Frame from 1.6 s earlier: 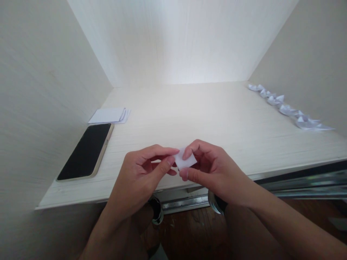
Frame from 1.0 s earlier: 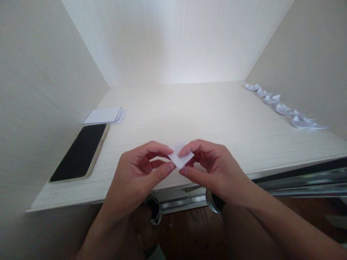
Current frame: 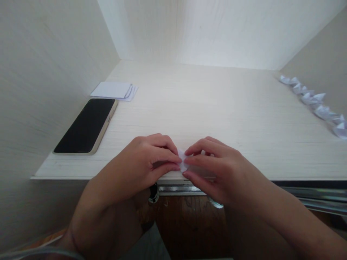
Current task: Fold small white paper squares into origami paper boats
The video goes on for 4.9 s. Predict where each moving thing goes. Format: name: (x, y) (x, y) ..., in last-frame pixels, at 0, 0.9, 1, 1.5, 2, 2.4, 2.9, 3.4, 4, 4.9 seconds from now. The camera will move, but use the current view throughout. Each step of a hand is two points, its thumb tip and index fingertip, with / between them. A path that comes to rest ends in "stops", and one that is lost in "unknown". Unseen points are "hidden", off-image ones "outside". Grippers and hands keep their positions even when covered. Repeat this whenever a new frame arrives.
small folded white paper: (183, 161) (185, 161) (186, 159) (189, 161) (185, 159) (182, 157) (179, 156) (180, 158) (181, 158) (182, 153)
left hand: (176, 163)/(183, 167) (179, 159)/(184, 165) (179, 158)/(185, 164) (181, 155)/(187, 160) (181, 154)/(188, 158) (173, 153)/(179, 151) (172, 152)/(181, 151) (172, 155)/(173, 156) (172, 155)/(176, 159) (174, 153)/(180, 155)
right hand: (187, 169)/(183, 169) (188, 162)/(187, 166) (189, 161)/(188, 164) (197, 157)/(189, 149) (194, 156)/(188, 145) (191, 153)/(186, 149) (185, 150)/(179, 151) (182, 148)/(184, 155) (178, 149)/(183, 149) (186, 151)/(180, 148)

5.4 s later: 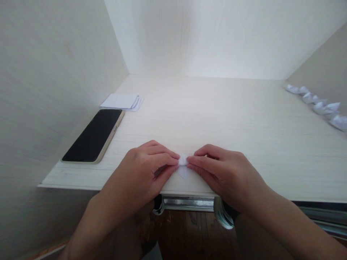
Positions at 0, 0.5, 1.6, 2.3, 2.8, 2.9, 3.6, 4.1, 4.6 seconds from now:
small folded white paper: (183, 164) (181, 164) (179, 164) (176, 164) (180, 160) (182, 161) (183, 165) hidden hidden
left hand: (177, 164)/(182, 168) (176, 163)/(182, 165) (181, 180)/(181, 159) (163, 176)/(165, 160) (194, 147)/(189, 139) (195, 148)/(190, 140) (205, 129)/(197, 128) unknown
right hand: (194, 163)/(186, 163) (193, 162)/(184, 162) (185, 166)/(183, 160) (191, 177)/(185, 159) (193, 180)/(184, 161) (192, 181)/(185, 161) (199, 172)/(201, 157) (243, 194)/(242, 171) unknown

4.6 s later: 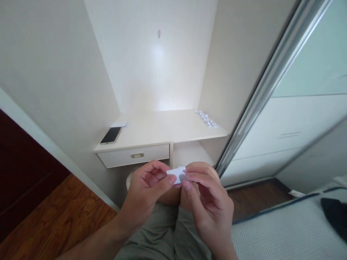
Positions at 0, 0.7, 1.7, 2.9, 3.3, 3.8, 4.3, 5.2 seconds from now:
small folded white paper: (177, 175) (163, 141) (171, 130) stops
left hand: (176, 174)/(172, 173) (165, 146)/(166, 136) (171, 131)/(173, 129) stops
right hand: (186, 183)/(183, 178) (167, 146)/(163, 138) (174, 131)/(173, 130) (174, 130)/(172, 129) (174, 132)/(173, 132) stops

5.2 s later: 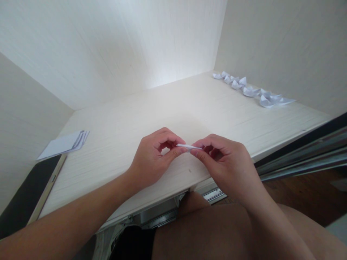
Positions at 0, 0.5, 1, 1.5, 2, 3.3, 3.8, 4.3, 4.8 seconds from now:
left hand: (186, 146)/(185, 147) (188, 150)/(190, 147) (187, 148)/(188, 144) (189, 149)/(190, 149) (187, 147)/(190, 150) (183, 144)/(180, 152) (184, 142)/(184, 149) (190, 151)/(193, 144) (194, 151)/(195, 144)
right hand: (191, 148)/(191, 152) (191, 148)/(191, 151) (194, 144)/(194, 142) (191, 146)/(191, 148) (190, 146)/(189, 150) (197, 146)/(199, 156) (192, 144)/(192, 156) (191, 146)/(192, 160) (190, 150)/(188, 147)

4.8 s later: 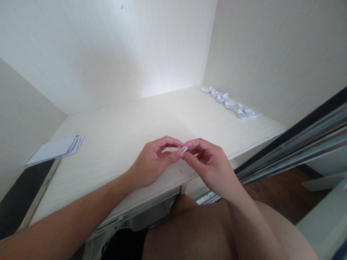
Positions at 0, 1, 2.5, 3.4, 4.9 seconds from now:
small folded white paper: (183, 150) (183, 151) (176, 144) (180, 148) (181, 161)
left hand: (184, 153)/(185, 147) (183, 156)/(183, 147) (172, 141)/(171, 139) (174, 146)/(175, 141) (183, 159)/(182, 153)
right hand: (181, 153)/(180, 150) (188, 146)/(188, 145) (181, 142)/(182, 145) (187, 143)/(189, 141) (178, 157)/(180, 162)

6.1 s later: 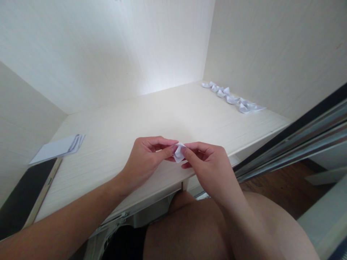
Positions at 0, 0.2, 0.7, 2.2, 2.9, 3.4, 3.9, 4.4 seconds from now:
small folded white paper: (179, 152) (177, 152) (175, 151) (177, 147) (176, 149) (175, 147) (174, 147) (175, 151)
left hand: (182, 147)/(180, 144) (183, 149)/(180, 146) (176, 143)/(178, 143) (177, 146)/(175, 146) (175, 149)/(178, 143) (174, 149)/(179, 140) (171, 149)/(174, 137) (175, 155)/(181, 140)
right hand: (177, 146)/(174, 149) (177, 146)/(173, 149) (178, 146)/(174, 151) (177, 146)/(176, 145) (177, 150)/(175, 146) (177, 147)/(177, 148) (179, 150)/(183, 156) (182, 153)/(188, 159)

